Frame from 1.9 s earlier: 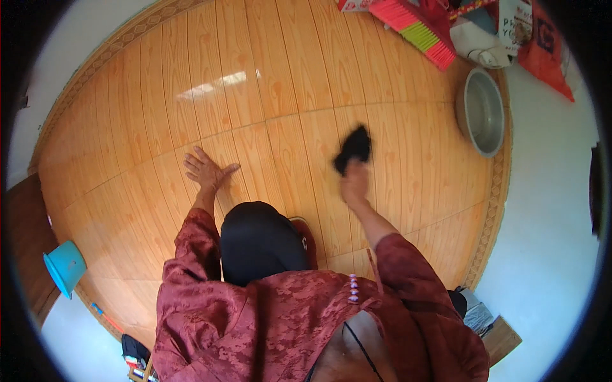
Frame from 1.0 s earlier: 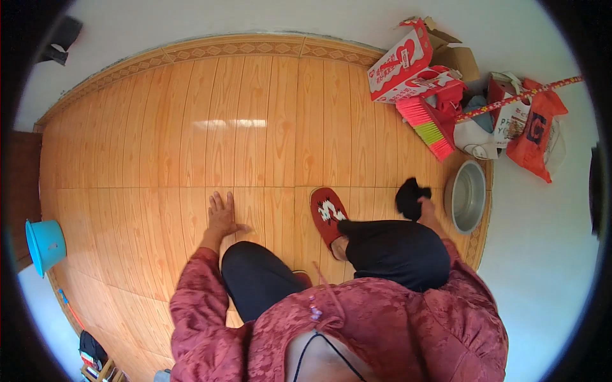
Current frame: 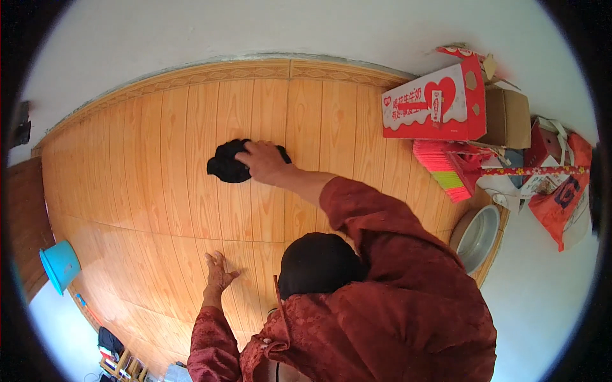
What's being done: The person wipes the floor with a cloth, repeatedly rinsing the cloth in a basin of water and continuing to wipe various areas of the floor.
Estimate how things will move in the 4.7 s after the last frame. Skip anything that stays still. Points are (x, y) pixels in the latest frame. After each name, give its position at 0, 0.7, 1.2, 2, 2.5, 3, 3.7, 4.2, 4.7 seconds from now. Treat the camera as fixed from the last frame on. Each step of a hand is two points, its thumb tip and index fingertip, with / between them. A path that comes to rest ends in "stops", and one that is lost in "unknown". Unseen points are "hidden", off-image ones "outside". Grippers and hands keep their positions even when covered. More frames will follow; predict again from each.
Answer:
black cloth: (233, 161) (311, 86) (152, 157) (363, 71) (143, 97) (345, 115) (170, 157) (180, 169) (339, 152)
left hand: (243, 273)/(217, 251) (265, 274)/(223, 255) (266, 273)/(224, 252) (264, 272)/(221, 251) (267, 272)/(225, 252) (267, 272)/(225, 253) (269, 270)/(229, 248) unknown
right hand: (255, 166)/(241, 155) (301, 102)/(323, 87) (168, 158)/(158, 144) (374, 66)/(364, 61) (150, 81)/(146, 83) (352, 116)/(356, 100) (182, 175)/(176, 154) (187, 166)/(182, 149) (335, 169)/(339, 139)

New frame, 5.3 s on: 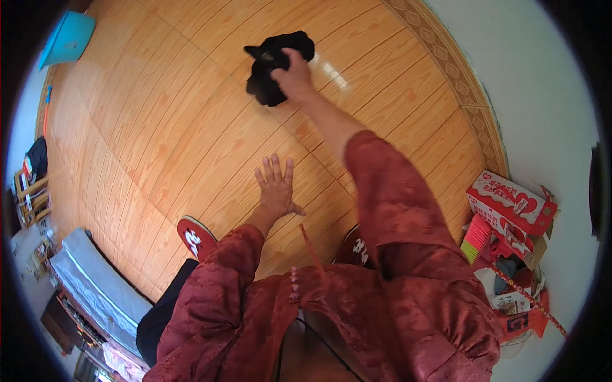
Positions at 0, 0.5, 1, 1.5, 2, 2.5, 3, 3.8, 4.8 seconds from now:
black cloth: (274, 65) (406, 174) (323, 106) (310, 88) (398, 148) (281, 79) (323, 191) (325, 204) (227, 99)
right hand: (274, 74)/(285, 51) (420, 187)/(430, 166) (318, 121)/(332, 97) (353, 89)/(343, 69) (396, 160)/(412, 141) (292, 76)/(296, 56) (342, 195)/(319, 174) (357, 198)/(354, 187) (248, 106)/(230, 97)

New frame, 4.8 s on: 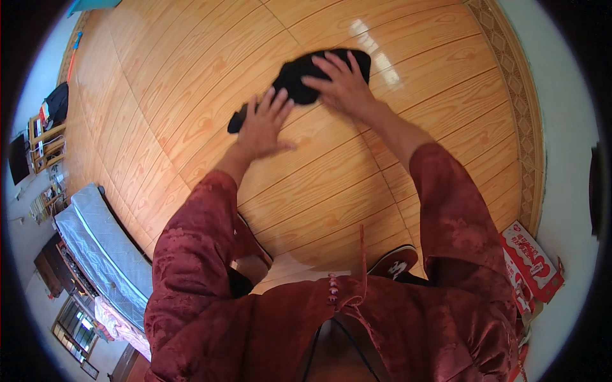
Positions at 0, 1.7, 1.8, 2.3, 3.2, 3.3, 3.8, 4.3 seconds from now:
black cloth: (300, 81) (308, 24) (303, 34) (272, 192) (201, 87) (193, 115) (230, 161) (247, 53)
left hand: (295, 144)/(289, 101) (303, 73)/(303, 46) (281, 68)/(291, 48) (254, 214)/(255, 210) (180, 117)/(181, 113) (175, 146)/(172, 141) (222, 184)/(214, 179) (251, 75)/(244, 74)
right hand: (323, 96)/(307, 81) (326, 36)/(315, 21) (332, 36)/(318, 28) (300, 224)/(283, 217) (230, 81)/(212, 81) (212, 125)/(196, 124) (268, 177)/(256, 171) (300, 43)/(283, 39)

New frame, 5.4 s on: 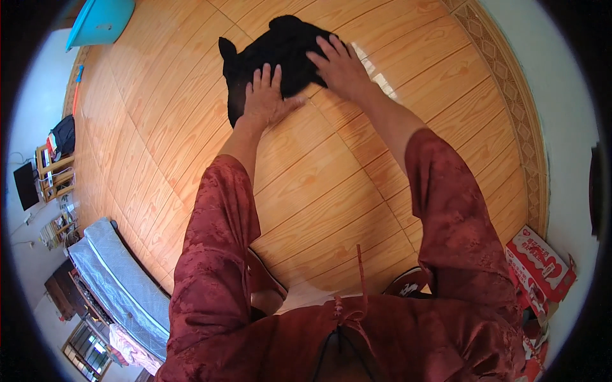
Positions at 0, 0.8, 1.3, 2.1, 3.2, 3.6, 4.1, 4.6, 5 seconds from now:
black cloth: (277, 57) (279, 60) (279, 60) (279, 60) (260, 38) (209, 2) (246, 85) (191, 21) (159, 30)
left hand: (303, 102)/(278, 67) (291, 201)/(263, 163) (221, 175)/(218, 134) (210, 171)/(198, 126) (208, 177)/(197, 130) stops
right hand: (320, 69)/(311, 54) (351, 212)/(348, 187) (333, 217)/(354, 179) (495, 138)/(511, 93) (251, 70)/(250, 46) outside (262, 146)/(246, 143) (188, 43)/(179, 44) (171, 52)/(162, 47)

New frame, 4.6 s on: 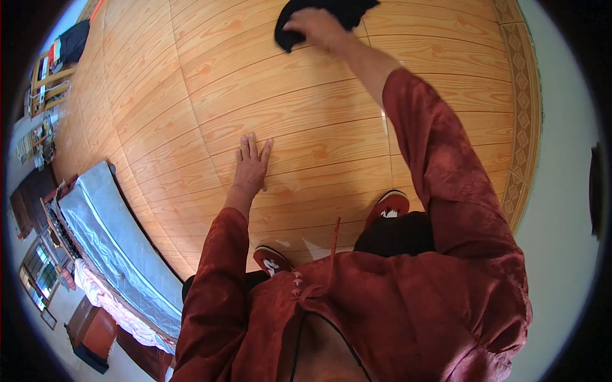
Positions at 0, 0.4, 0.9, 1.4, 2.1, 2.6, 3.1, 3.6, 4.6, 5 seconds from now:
black cloth: (320, 11) (321, 43) (328, 91) (372, 12) (396, 66) (422, 67) (446, 154) (427, 53) (487, 136) (437, 11)
right hand: (300, 33)/(287, 24) (317, 84)/(307, 65) (326, 141)/(310, 127) (405, 50)/(398, 31) (409, 85)/(407, 68) (465, 135)/(464, 128) (451, 154)/(472, 167) (436, 42)/(444, 30) (491, 124)/(505, 145) (430, 4)/outside

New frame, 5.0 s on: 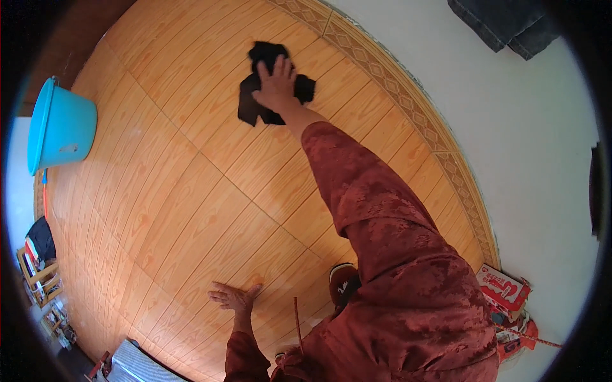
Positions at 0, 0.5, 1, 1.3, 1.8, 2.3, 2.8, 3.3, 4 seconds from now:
black cloth: (268, 88) (307, 108) (436, 177) (396, 113) (374, 85) (394, 130) (219, 110) (378, 155) (196, 152)
right hand: (258, 87)/(268, 61) (327, 103)/(327, 82) (433, 173)/(436, 175) (402, 108)/(402, 108) (402, 79)/(397, 73) (392, 144)/(406, 130) (236, 105)/(238, 91) (391, 157)/(394, 141) (201, 138)/(202, 123)

